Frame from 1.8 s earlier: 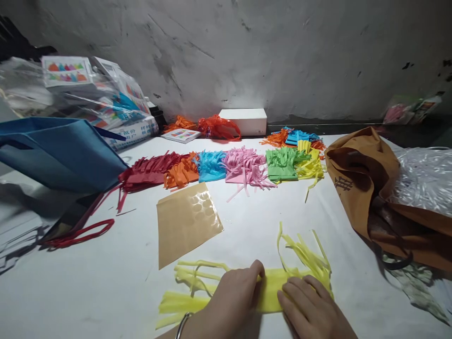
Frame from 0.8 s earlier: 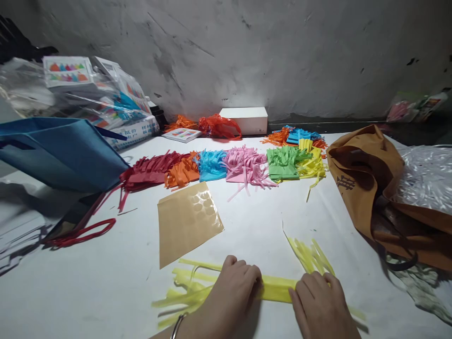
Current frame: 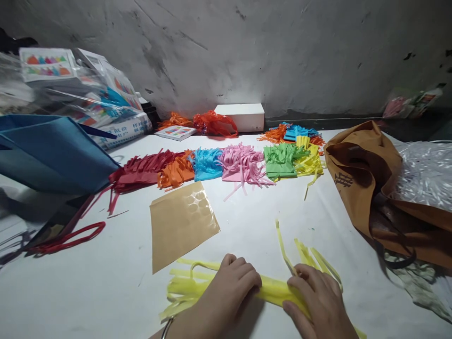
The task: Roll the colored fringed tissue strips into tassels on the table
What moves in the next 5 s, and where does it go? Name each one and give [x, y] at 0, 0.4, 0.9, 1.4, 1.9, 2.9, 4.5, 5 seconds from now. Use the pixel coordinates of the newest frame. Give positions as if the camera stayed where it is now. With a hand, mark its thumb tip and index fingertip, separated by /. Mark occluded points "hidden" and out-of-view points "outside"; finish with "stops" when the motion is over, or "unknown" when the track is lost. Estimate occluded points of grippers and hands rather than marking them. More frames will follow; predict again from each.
yellow fringed tissue strip: [268, 290] [270, 295] [271, 290] [270, 295] [270, 298] [270, 307] [307, 336] [343, 297]
left hand: [250, 285]/[257, 295] [251, 290]/[260, 300] [252, 278]/[255, 287] [259, 294]/[259, 304] [251, 290]/[253, 306] [257, 301]/[265, 315] outside unknown
right hand: [293, 294]/[291, 286] [298, 302]/[295, 315] [304, 287]/[297, 282] [285, 301]/[278, 307] [302, 290]/[297, 301] [292, 305]/[283, 319] [315, 326]/[305, 331] unknown

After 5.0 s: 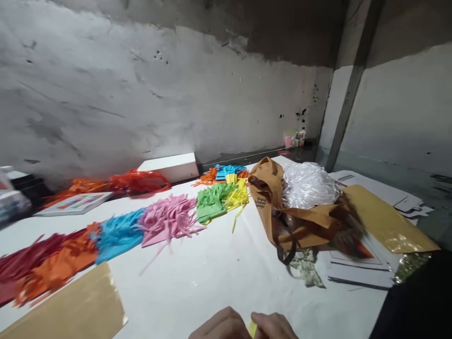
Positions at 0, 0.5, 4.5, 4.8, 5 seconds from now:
yellow fringed tissue strip: [251, 329] [276, 290] outside outside [126, 318]

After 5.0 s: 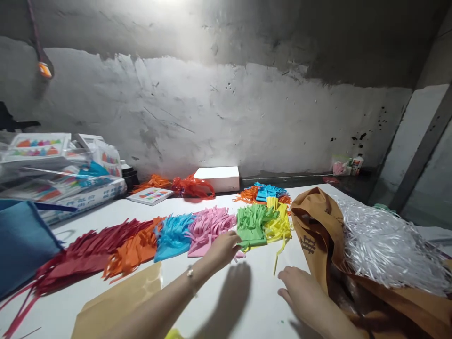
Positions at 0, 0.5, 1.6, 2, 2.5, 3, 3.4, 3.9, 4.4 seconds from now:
left hand: [239, 246]/[240, 245] [256, 238]/[254, 234] [270, 222]/[268, 217] [283, 236]/[281, 231] [279, 228]/[278, 225] [282, 226]/[281, 223] [276, 231]/[276, 231] [275, 234]/[273, 234] [272, 228]/[271, 223]
right hand: [285, 291]/[279, 289] [283, 243]/[286, 242] [283, 234]/[286, 232] [289, 226]/[291, 226] [283, 229]/[285, 229] [282, 229]/[284, 227] [280, 230]/[281, 230] [278, 234]/[279, 234] unknown

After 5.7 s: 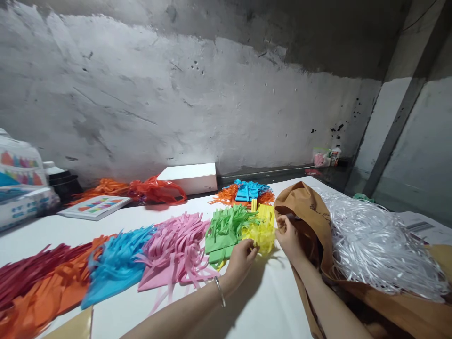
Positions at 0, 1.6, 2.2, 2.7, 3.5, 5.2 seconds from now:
yellow fringed tissue strip: [258, 241] [250, 226] [139, 237] hidden hidden hidden
stack of yellow fringed tissue: [263, 228] [261, 205] [262, 184] [255, 228] [261, 232] [261, 232]
left hand: [260, 245]/[256, 252] [246, 232]/[242, 238] [62, 246]/[53, 233] unknown
right hand: [269, 225]/[272, 223] [269, 195]/[272, 189] [268, 185]/[270, 177] [240, 254]/[248, 260] unknown

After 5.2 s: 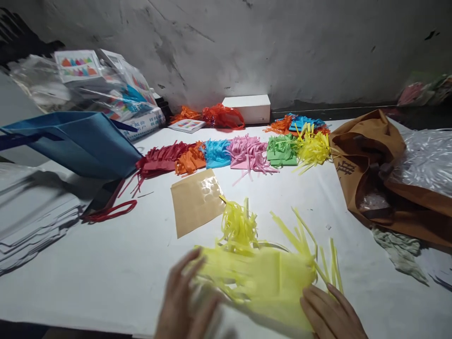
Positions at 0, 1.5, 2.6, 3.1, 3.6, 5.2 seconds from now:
yellow fringed tissue strip: [268, 281] [275, 293] [274, 286] [273, 288] [276, 298] [280, 300]
left hand: [219, 289]/[214, 260] [265, 293]/[271, 301] [246, 284]/[247, 298] [248, 288]/[251, 296] [248, 296]/[253, 311] [251, 287]/[258, 300]
right hand: [319, 316]/[300, 303] [294, 304]/[282, 300] [318, 282]/[310, 265] [313, 312]/[300, 283] [311, 303]/[299, 308] [314, 298]/[316, 306]

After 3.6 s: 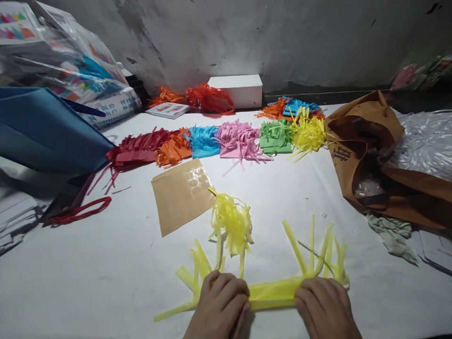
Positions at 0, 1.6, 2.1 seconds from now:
left hand: [243, 296]/[248, 310] [245, 284]/[253, 297] [257, 286]/[262, 298]
right hand: [308, 296]/[296, 301] [311, 289]/[313, 296] [282, 294]/[274, 297]

